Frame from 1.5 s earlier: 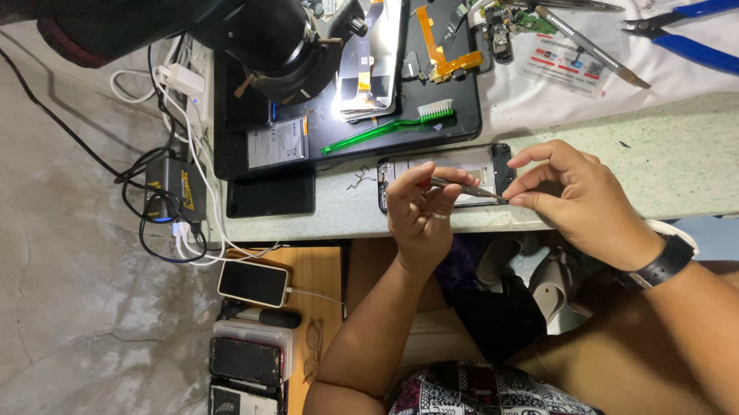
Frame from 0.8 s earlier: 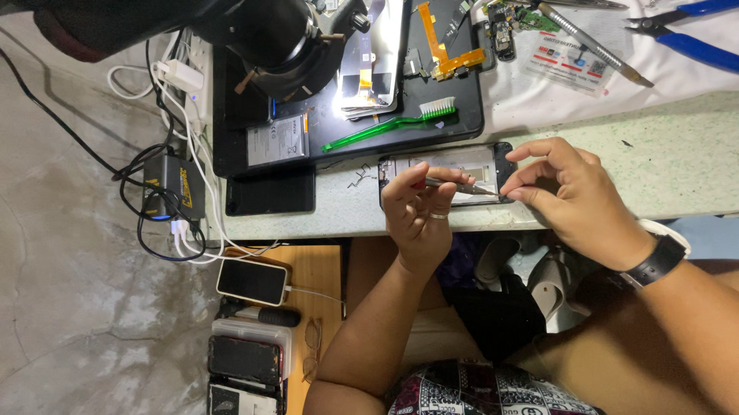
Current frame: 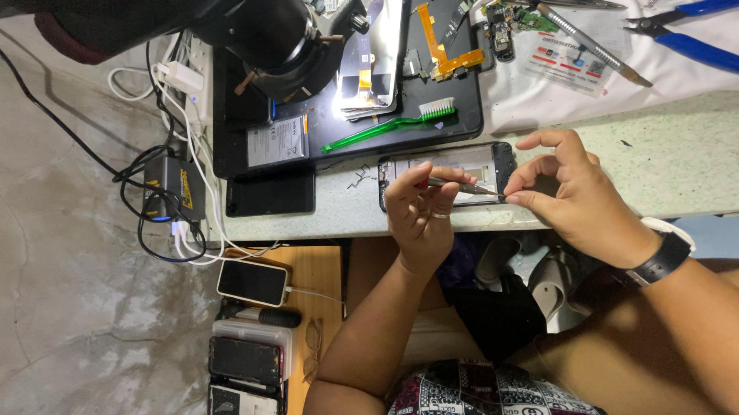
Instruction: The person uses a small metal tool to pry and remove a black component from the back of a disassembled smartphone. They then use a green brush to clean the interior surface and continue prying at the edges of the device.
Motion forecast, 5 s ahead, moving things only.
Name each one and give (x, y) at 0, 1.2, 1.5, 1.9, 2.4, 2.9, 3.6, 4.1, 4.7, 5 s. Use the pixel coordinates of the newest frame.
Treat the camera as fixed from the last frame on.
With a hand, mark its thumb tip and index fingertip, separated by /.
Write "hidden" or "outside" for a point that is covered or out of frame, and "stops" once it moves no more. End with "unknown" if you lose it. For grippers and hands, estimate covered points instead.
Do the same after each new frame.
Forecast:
small metal screwdriver with red cap: (460, 186) (463, 185) (462, 186) (460, 188) (454, 185) (460, 191) (448, 189) (444, 186) (434, 181) (433, 180)
left hand: (453, 190)/(429, 167) (461, 190)/(437, 171) (458, 192)/(436, 172) (460, 194)/(435, 177) (450, 184)/(420, 161) (455, 189)/(428, 164) (443, 187)/(416, 164) (434, 183)/(403, 159) (416, 173)/(386, 148) (415, 172)/(386, 148)
right hand: (513, 196)/(522, 146) (519, 188)/(524, 155) (515, 190)/(522, 152) (512, 188)/(519, 151) (517, 198)/(515, 166) (515, 214)/(514, 203) (504, 208)/(502, 200) (509, 195)/(513, 184) (507, 200)/(506, 194) (517, 198)/(505, 193)

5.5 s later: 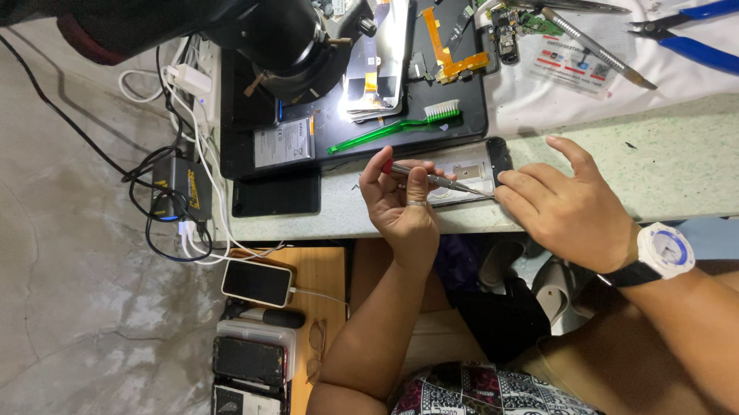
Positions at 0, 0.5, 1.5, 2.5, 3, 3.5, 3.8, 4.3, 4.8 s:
small metal screwdriver with red cap: (436, 181) (436, 181) (437, 182) (436, 181) (465, 187) stops
left hand: (419, 173)/(391, 149) (419, 173)/(390, 148) (421, 173)/(393, 150) (423, 175)/(395, 151) (475, 189)/(456, 174) (469, 183)/(446, 162) stops

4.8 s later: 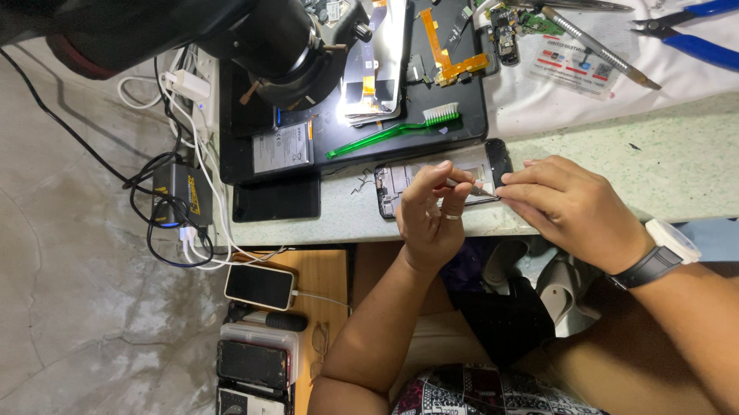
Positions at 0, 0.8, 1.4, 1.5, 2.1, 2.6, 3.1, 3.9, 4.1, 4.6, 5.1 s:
left hand: (469, 187)/(445, 165) (470, 184)/(446, 163) (465, 186)/(442, 164) (463, 186)/(440, 164) (455, 184)/(431, 159) (456, 184)/(430, 158) (454, 184)/(427, 158) (450, 182)/(421, 158) (450, 180)/(420, 157) (451, 179)/(420, 153) (455, 182)/(429, 158)
right hand: (512, 205)/(503, 191) (509, 206)/(504, 191) (504, 205)/(506, 192) (507, 206)/(508, 190) (516, 205)/(502, 194) (514, 201)/(507, 193) (522, 204)/(507, 188) (518, 209)/(514, 203) (518, 206)/(507, 193) stops

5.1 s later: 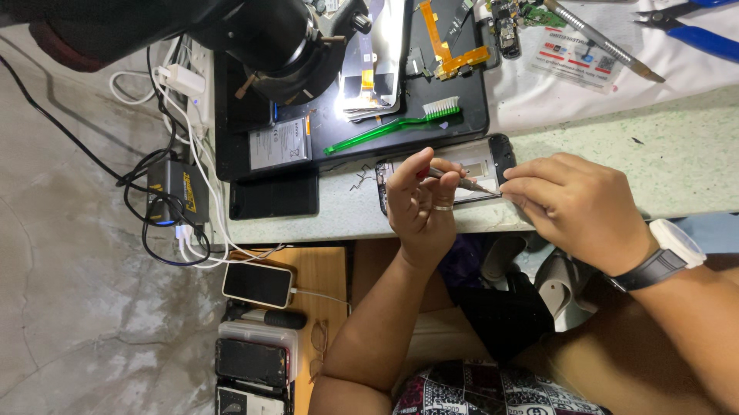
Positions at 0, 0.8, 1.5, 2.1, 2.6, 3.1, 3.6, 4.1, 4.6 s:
small metal screwdriver with red cap: (460, 181) (468, 182) (472, 186) (477, 186) (486, 192) (490, 181) (494, 170) (495, 175) (492, 176)
left hand: (456, 179)/(429, 155) (464, 183)/(441, 157) (473, 185)/(449, 160) (479, 185)/(455, 163) (484, 190)/(472, 182) (499, 184)/(505, 151) (509, 169)/(498, 138) (507, 173)/(498, 145) (507, 172)/(492, 147)

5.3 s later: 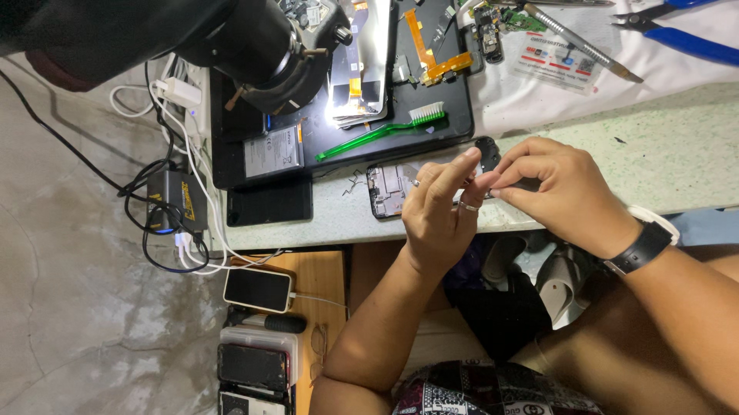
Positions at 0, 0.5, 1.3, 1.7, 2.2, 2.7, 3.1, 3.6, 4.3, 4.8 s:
left hand: (491, 173)/(471, 151) (491, 175)/(471, 152) (487, 176)/(485, 153) (496, 182)/(489, 151) (508, 182)/(524, 161) (502, 179)/(520, 154) (500, 190)/(526, 170) (510, 177)/(528, 154) (487, 190)/(521, 153) (481, 201)/(522, 158)
right hand: (498, 191)/(496, 183) (499, 193)/(497, 182) (503, 197)/(496, 185) (497, 197)/(501, 185) (502, 194)/(498, 160) (496, 197)/(496, 183) (499, 195)/(502, 167) (497, 198)/(497, 180) stops

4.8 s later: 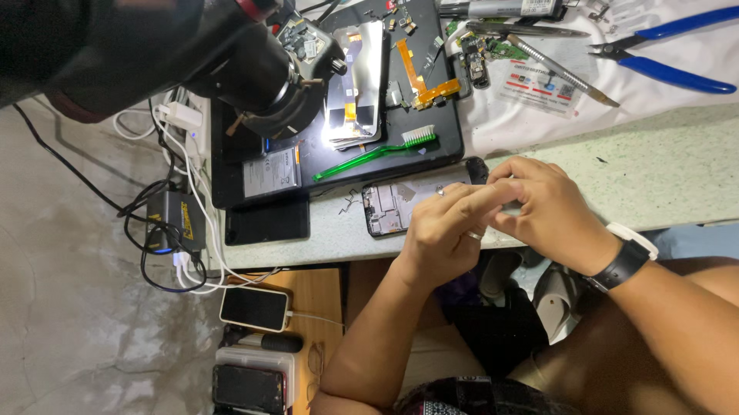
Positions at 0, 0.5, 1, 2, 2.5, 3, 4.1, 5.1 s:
left hand: (470, 220)/(507, 182) (471, 223)/(509, 191) (464, 218)/(487, 190) (395, 204)/(362, 174) (397, 205)/(366, 176) (403, 204)/(374, 177) (409, 203)/(383, 176) (405, 206)/(378, 180)
right hand: (487, 217)/(489, 197) (486, 218)/(486, 202) (484, 220)/(487, 203) (518, 194)/(514, 189) (502, 221)/(496, 212) (678, 16)/(684, 17) (629, 20)/(629, 11) (647, 17)/(651, 20)

